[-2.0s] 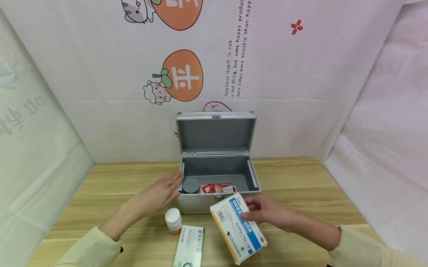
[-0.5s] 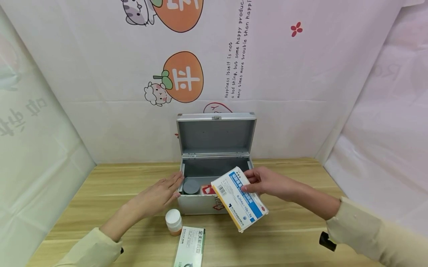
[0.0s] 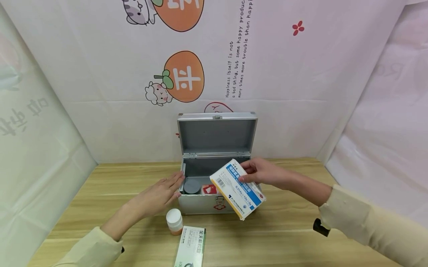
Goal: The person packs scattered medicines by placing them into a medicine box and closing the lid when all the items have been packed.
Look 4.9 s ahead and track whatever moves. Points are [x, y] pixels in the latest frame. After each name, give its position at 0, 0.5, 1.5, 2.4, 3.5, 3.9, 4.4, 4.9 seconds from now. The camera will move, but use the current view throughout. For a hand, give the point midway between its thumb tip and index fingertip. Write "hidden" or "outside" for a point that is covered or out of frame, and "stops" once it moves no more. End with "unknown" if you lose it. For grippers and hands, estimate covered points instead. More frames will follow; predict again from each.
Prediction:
blue and white medicine carton: [237, 189] [234, 179] [230, 169] [226, 174] [220, 184] stops
right hand: [240, 179] [236, 170] [231, 160] [225, 168] [216, 182] [217, 179] [218, 172] [224, 164]

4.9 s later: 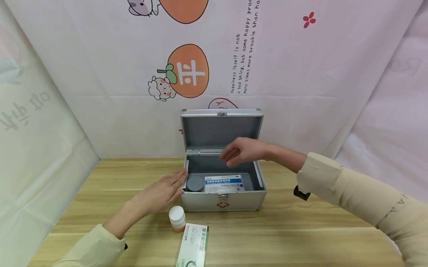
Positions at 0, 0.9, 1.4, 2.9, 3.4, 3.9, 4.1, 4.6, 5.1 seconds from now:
green and white medicine carton: [193, 247] [193, 247] [193, 247] [193, 247] [193, 247] [193, 247] [193, 247] [191, 255] [191, 256]
right hand: [228, 162] [238, 185] [238, 200] [222, 246] [210, 251] [198, 254] stops

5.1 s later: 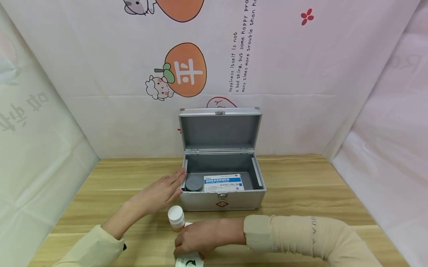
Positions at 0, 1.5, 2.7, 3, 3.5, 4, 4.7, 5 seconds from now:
green and white medicine carton: [190, 256] [197, 252] [207, 236] [210, 231] [215, 223] [222, 217] [231, 197] [234, 191]
right hand: [196, 256] [197, 247] [208, 230] [211, 226] [216, 219] [223, 214] [233, 192] [235, 186]

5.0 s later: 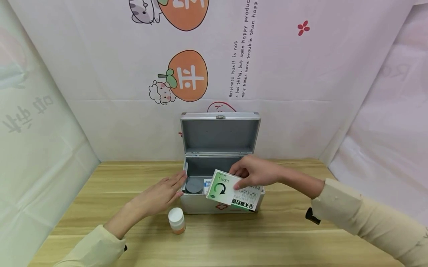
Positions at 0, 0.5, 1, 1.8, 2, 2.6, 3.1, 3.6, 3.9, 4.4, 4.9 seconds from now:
green and white medicine carton: [234, 191] [234, 181] [234, 175] [231, 170] [230, 172] [228, 178] [227, 181] [225, 182] stops
right hand: [235, 188] [235, 177] [234, 172] [231, 168] [230, 170] [229, 176] [228, 179] [226, 182] [225, 182] [224, 179] [226, 175]

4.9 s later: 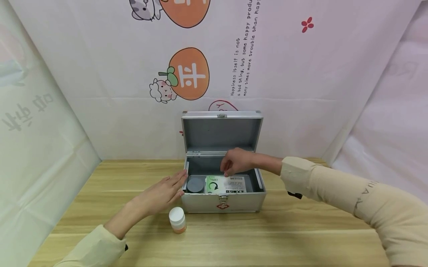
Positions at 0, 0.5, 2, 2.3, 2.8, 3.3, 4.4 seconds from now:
right hand: [228, 175] [228, 175] [212, 211] [207, 217] [200, 220] [197, 221] [182, 219]

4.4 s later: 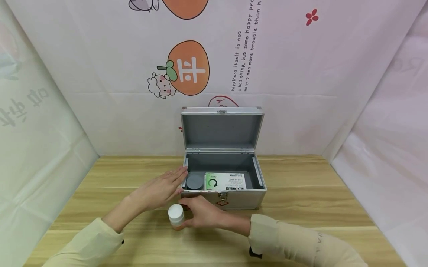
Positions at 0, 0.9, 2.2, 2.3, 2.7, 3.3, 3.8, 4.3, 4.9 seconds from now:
white pill bottle with orange label: [177, 217] [177, 217] [194, 214] [197, 212] [203, 209] [212, 204] [220, 199] [222, 189] [223, 175]
right hand: [181, 216] [180, 219] [197, 216] [199, 213] [207, 210] [215, 205] [223, 199] [226, 190] [227, 176]

